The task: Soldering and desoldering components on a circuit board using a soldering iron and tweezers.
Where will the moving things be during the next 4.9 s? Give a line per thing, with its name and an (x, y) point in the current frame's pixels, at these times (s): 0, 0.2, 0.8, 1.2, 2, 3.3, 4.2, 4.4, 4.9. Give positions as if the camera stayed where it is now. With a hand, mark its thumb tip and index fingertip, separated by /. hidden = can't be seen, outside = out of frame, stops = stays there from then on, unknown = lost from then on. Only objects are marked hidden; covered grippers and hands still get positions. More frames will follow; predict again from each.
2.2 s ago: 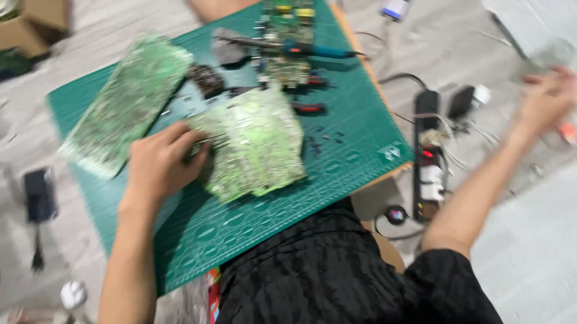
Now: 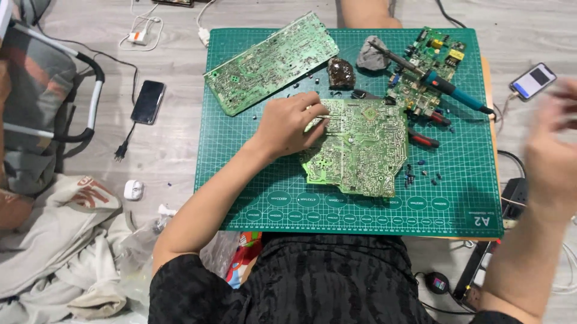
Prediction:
teal-handled soldering iron: (429, 77) (429, 77) (434, 75) (462, 95) (429, 107) (413, 113) (422, 111) stops
thin metal tweezers: (322, 116) (319, 112) (319, 110) (309, 103) (328, 137) (334, 142) stops
left hand: (325, 115)/(321, 114) (320, 111)/(317, 108) (319, 110)/(317, 107) (310, 101)/(307, 101) (321, 128)/(321, 128) (326, 136)/(328, 135) stops
right hand: (551, 98)/(554, 86) (470, 105)/(478, 88) (460, 94)/(462, 77) (472, 86)/(478, 82) (455, 97)/(449, 84) (441, 97)/(439, 89) (437, 102)/(444, 85) (431, 99)/(444, 83) (434, 99)/(458, 82)

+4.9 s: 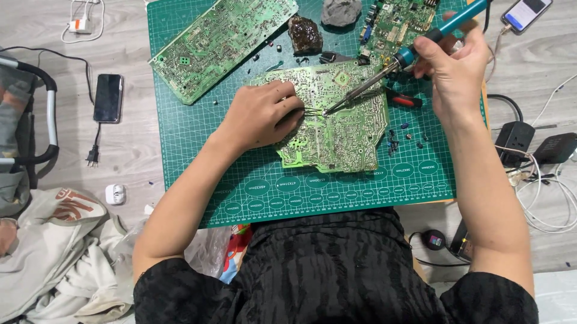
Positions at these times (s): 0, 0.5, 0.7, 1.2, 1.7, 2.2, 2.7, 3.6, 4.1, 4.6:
teal-handled soldering iron: (405, 58) (413, 69) (423, 65) (423, 69) (412, 74) (417, 71) (420, 69) (408, 73) stops
right hand: (419, 41)/(448, 14) (429, 43)/(431, 52) (440, 41)/(439, 49) (441, 42)/(438, 50) (431, 49)/(429, 55) (437, 45)/(434, 50) (441, 42)/(437, 48) (423, 48)/(423, 55) stops

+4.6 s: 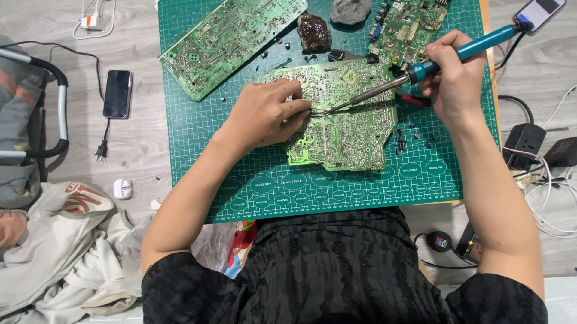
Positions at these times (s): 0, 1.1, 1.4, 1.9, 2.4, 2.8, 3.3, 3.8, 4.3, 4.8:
right hand: (433, 47)/(433, 55) (435, 46)/(435, 56) (438, 45)/(440, 53) (437, 46)/(437, 55) (440, 45)/(438, 53) (433, 46)/(434, 56) (447, 44)/(450, 50) (439, 46)/(441, 54) (441, 47)/(445, 55) (446, 45)/(448, 53)

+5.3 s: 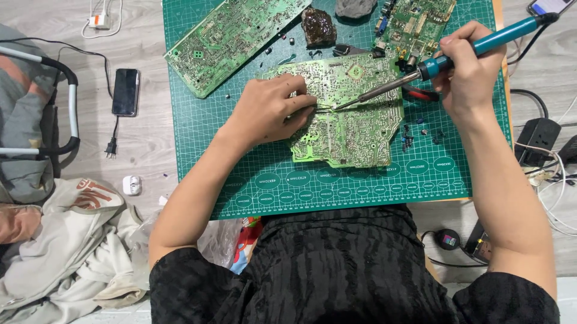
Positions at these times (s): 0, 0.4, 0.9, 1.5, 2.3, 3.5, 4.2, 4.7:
teal-handled soldering iron: (429, 68) (428, 68) (427, 66) (426, 66) (428, 65) (434, 58) (432, 56) (435, 53)
right hand: (448, 42)/(447, 48) (446, 40)/(448, 48) (447, 38)/(447, 48) (442, 39)/(446, 48) (447, 39)/(448, 48) (454, 29)/(459, 36) (451, 29)/(453, 36) (451, 27)/(454, 34)

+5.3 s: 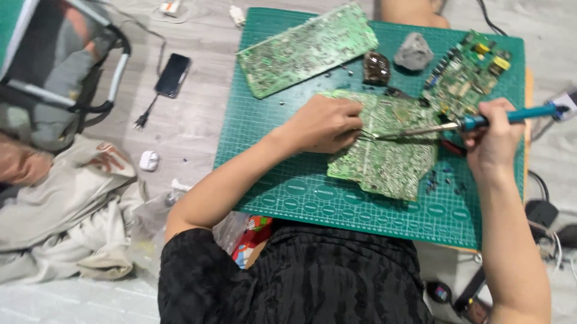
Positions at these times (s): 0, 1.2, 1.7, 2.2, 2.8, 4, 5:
right hand: (489, 106)/(490, 110) (484, 111)/(485, 116) (483, 114)/(481, 118) stops

